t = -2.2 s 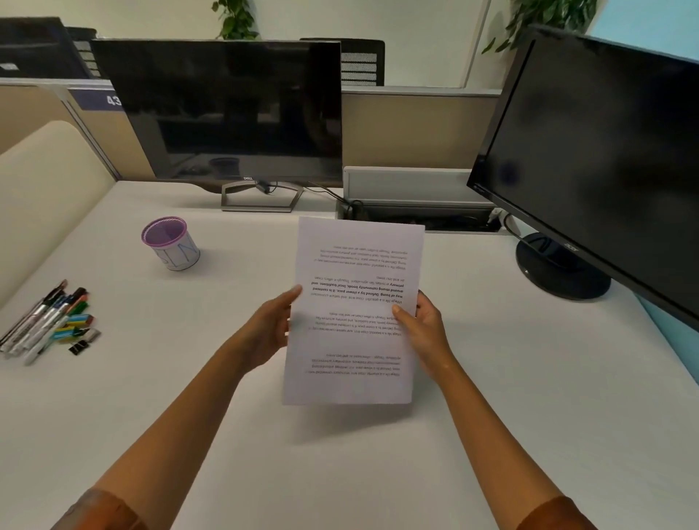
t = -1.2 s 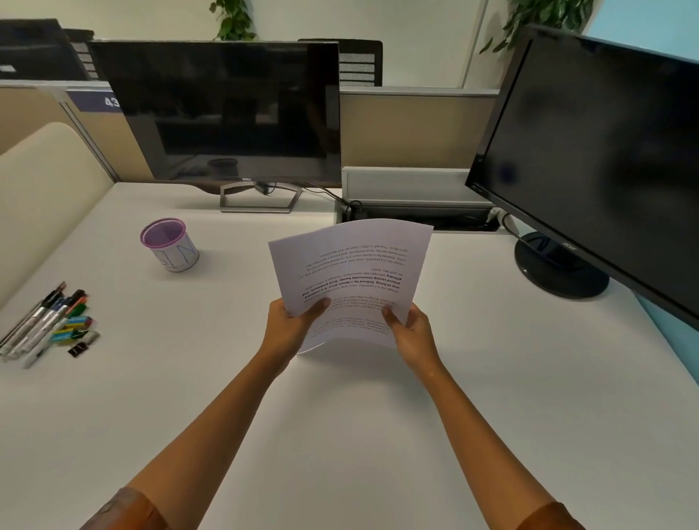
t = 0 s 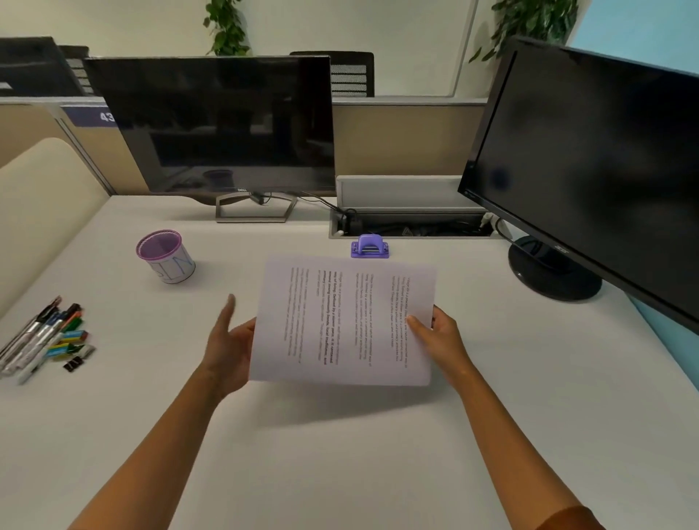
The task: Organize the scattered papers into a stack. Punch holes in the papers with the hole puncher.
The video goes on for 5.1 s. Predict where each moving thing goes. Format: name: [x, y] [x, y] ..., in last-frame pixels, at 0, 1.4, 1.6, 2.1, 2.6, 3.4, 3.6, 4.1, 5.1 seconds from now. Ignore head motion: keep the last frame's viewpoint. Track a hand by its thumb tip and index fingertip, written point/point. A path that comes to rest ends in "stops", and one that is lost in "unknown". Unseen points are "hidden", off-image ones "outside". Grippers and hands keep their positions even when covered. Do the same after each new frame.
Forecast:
stack of printed white papers: [344, 321] [351, 315] [350, 314] [355, 304] [375, 340] [390, 328] stops
purple hole puncher: [369, 247] [369, 247] [369, 247] [369, 247] [369, 247] [369, 247] [369, 247] [381, 247] [310, 304]
left hand: [242, 298]/[288, 313] [309, 340]/[303, 320] [310, 329]/[307, 314] [336, 335]/[326, 322] [314, 353]/[308, 347] [357, 287]/[356, 278] [370, 264]/[368, 252] [374, 252]/[374, 234] [302, 301]/[293, 301]
right hand: [410, 316]/[409, 305] [406, 334]/[411, 320] [412, 330]/[431, 320] [380, 318]/[387, 307] [407, 336]/[410, 326] [422, 321]/[424, 312] stops

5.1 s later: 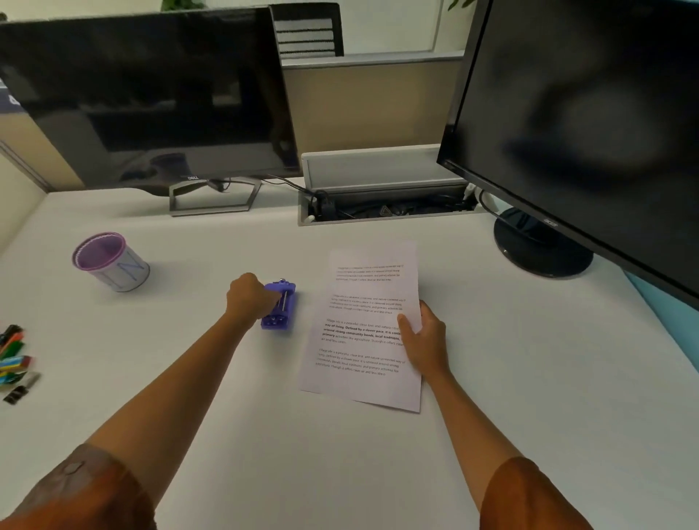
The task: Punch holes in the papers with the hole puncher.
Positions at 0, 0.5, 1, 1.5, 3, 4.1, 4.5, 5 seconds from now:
stack of printed white papers: [366, 325] [364, 332] [354, 348] [351, 350] [329, 351] stops
purple hole puncher: [278, 305] [272, 350] [274, 350] [271, 352] [270, 350] [272, 359] stops
left hand: [270, 301]/[260, 302] [266, 345]/[252, 344] [274, 327]/[258, 338] [255, 332]/[269, 335] [257, 337]/[263, 334] [274, 298]/[272, 295] [280, 301]/[275, 297] [279, 304]/[269, 293]
right hand: [401, 316]/[402, 302] [397, 321]/[397, 306] [386, 337]/[386, 323] [382, 339]/[381, 325] [359, 335]/[363, 320] [367, 338]/[363, 327] [363, 335]/[363, 323] [361, 333]/[363, 321]

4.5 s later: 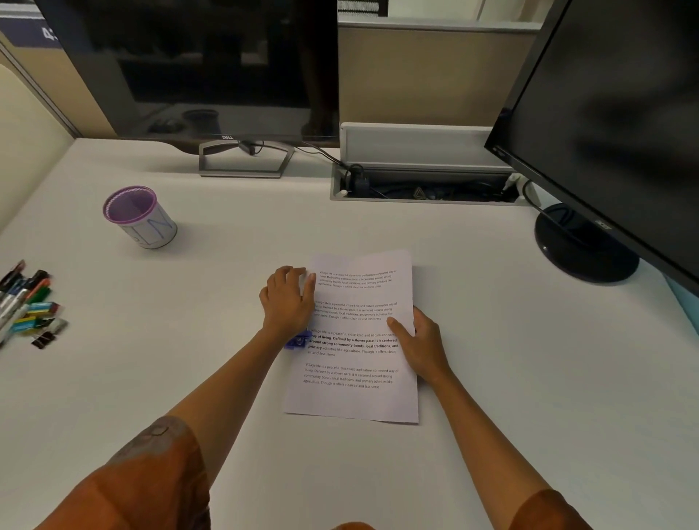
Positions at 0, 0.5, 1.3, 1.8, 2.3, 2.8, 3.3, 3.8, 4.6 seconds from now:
stack of printed white papers: [354, 332] [355, 332] [354, 331] [354, 332] [353, 331] [353, 331] [362, 320] [379, 267] [371, 243]
purple hole puncher: [298, 337] [300, 338] [301, 331] [300, 333] [285, 331] [245, 320] [235, 318] stops
left hand: [309, 276]/[302, 271] [308, 279]/[296, 266] [313, 280]/[289, 261] [317, 277]/[292, 260] [297, 276]/[274, 262] [254, 271]/[232, 263] [302, 269]/[277, 252] [341, 252]/[340, 236] [339, 251]/[334, 236]
right hand: [391, 320]/[392, 307] [391, 318]/[392, 305] [389, 323]/[393, 307] [390, 324]/[393, 306] [390, 324]/[392, 307] [390, 322]/[391, 307] [402, 313]/[403, 295] [428, 278]/[430, 258] [433, 304]/[466, 283]

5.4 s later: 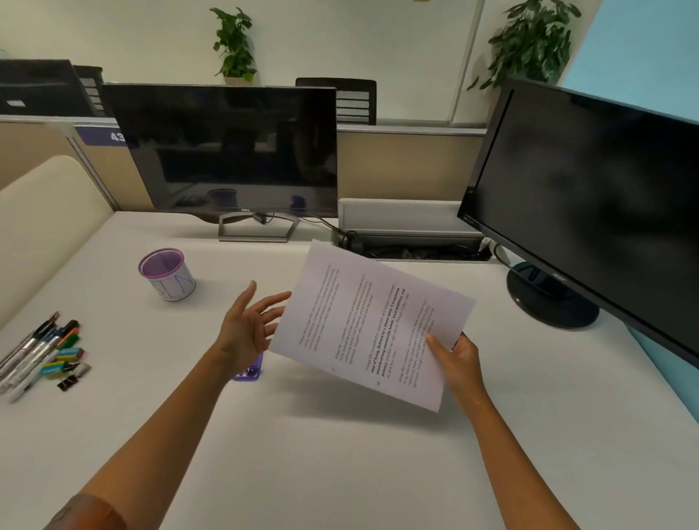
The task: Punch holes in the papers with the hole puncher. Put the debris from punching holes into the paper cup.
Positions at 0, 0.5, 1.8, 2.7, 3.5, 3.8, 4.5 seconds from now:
stack of printed white papers: [371, 326] [369, 317] [381, 335] [492, 346] stops
purple hole puncher: [250, 368] [250, 368] [250, 368] [250, 368] [250, 368] [250, 368] [248, 354]
left hand: [260, 283]/[292, 297] [319, 323]/[317, 311] [333, 324]/[331, 327] [363, 377]/[350, 338] [362, 384]/[350, 340] [350, 384]/[345, 350] [255, 349]/[228, 340]
right hand: [427, 336]/[429, 327] [427, 326]/[429, 315] [440, 346]/[433, 341] [519, 397]/[522, 398] [483, 378]/[532, 389] [419, 359]/[450, 346] [330, 373]/[345, 355]

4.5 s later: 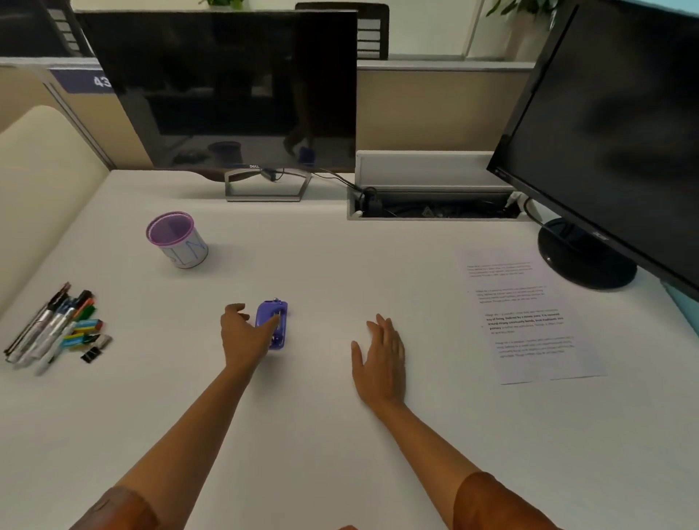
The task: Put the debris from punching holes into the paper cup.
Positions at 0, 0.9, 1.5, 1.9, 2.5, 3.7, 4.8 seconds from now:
purple hole puncher: [272, 323] [238, 324] stops
left hand: [278, 318]/[249, 308] [231, 318]/[229, 326] [235, 322]/[220, 320] [280, 358]/[276, 345] [279, 346]/[277, 345] [271, 352]/[269, 344] [168, 237]/[154, 227]
right hand: [357, 341]/[371, 321] [354, 343]/[366, 327] [355, 343]/[367, 326] [354, 343]/[366, 327] [354, 342]/[366, 327] [280, 314]/[286, 307] [294, 304]/[295, 298]

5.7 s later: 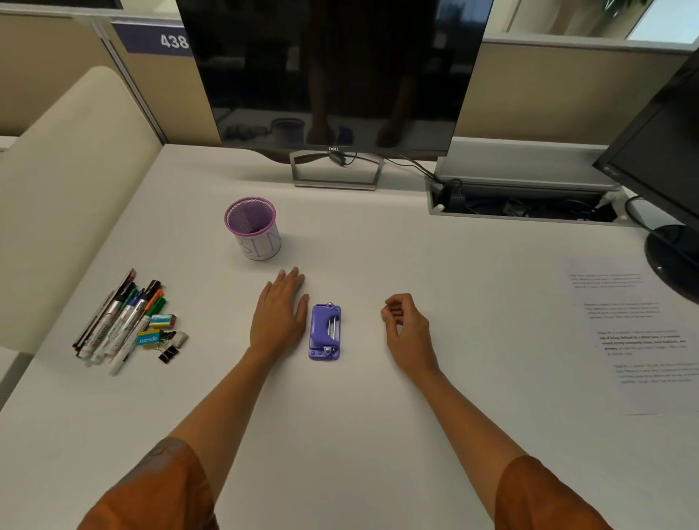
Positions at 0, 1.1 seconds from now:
right hand: [389, 310]/[389, 306] [264, 194]/[263, 178]

